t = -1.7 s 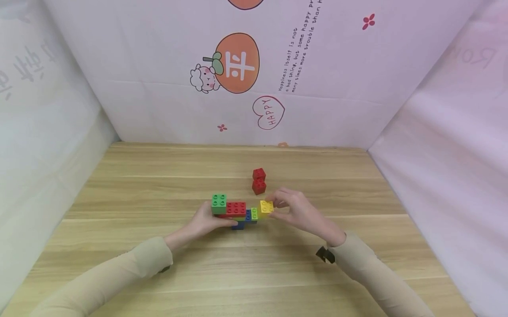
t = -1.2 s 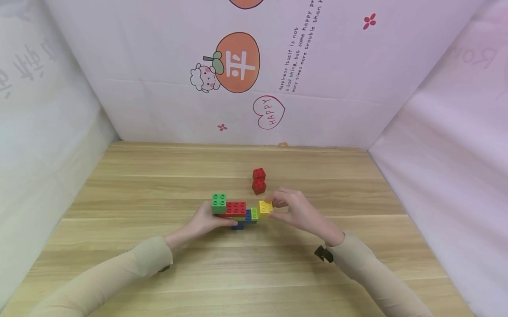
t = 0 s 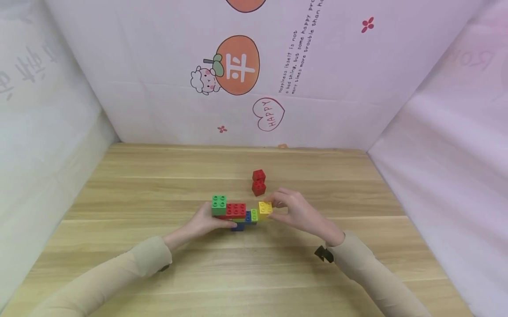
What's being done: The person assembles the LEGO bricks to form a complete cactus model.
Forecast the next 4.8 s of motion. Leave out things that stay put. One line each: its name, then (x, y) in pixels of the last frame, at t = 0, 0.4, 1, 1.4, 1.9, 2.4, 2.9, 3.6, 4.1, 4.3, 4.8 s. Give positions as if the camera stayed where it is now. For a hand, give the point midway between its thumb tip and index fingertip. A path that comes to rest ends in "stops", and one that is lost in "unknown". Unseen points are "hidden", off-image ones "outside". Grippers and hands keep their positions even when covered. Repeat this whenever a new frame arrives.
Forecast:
left hand: (241, 216) (240, 215) (239, 216) (237, 215) (235, 212) stops
right hand: (271, 211) (272, 212) (271, 211) (273, 200) (272, 188) (268, 187) stops

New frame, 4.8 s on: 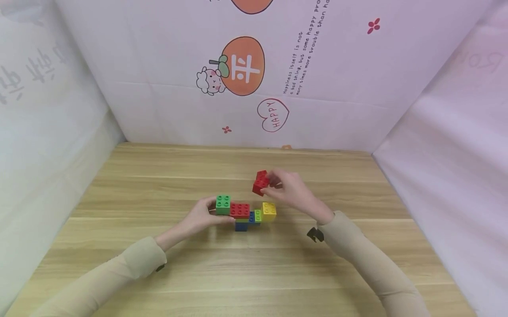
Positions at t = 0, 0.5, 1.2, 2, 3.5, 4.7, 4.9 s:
red square LEGO brick: (260, 187) (256, 189) (251, 195) (246, 202) stops
right hand: (268, 187) (264, 189) (258, 197) (254, 203) stops

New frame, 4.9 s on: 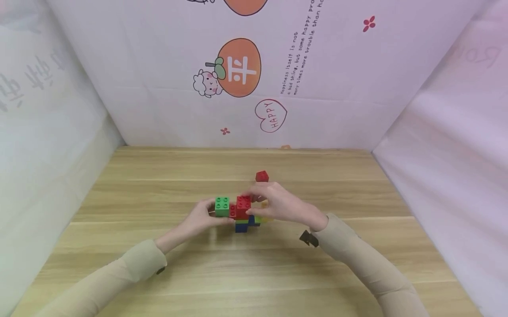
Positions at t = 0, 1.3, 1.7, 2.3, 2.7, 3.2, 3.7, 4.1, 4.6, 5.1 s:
red square LEGO brick: (262, 177) (262, 177) (261, 178) (262, 178) (262, 178) (263, 177) (259, 176) (254, 177) (251, 180) (247, 185)
right hand: (249, 205) (271, 174) (268, 177) (266, 178) (268, 178) (270, 177) (266, 175) (262, 176) (259, 179) (256, 184)

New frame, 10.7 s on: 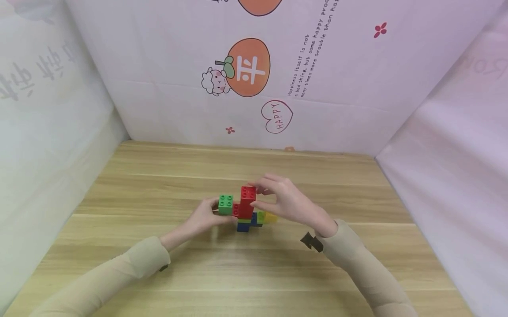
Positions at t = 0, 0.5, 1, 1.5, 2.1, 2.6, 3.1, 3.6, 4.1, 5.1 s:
multicolored LEGO cactus model: (245, 217) (246, 218) (247, 218) (245, 218) (246, 216) (246, 208) (247, 201) stops
red square LEGO brick: (246, 210) (247, 210) (248, 210) (247, 209) (247, 206) (247, 194) (247, 186) stops
red square LEGO brick: (248, 195) (248, 195) (250, 195) (248, 195) (248, 191) (248, 178) (247, 170) (248, 168) (248, 171) (247, 175)
left hand: (239, 212) (240, 213) (241, 212) (232, 210) (233, 209) (235, 199) (236, 191) stops
right hand: (255, 197) (270, 206) (276, 212) (275, 213) (278, 210) (277, 201) (278, 191) (277, 189) (276, 190) (276, 193)

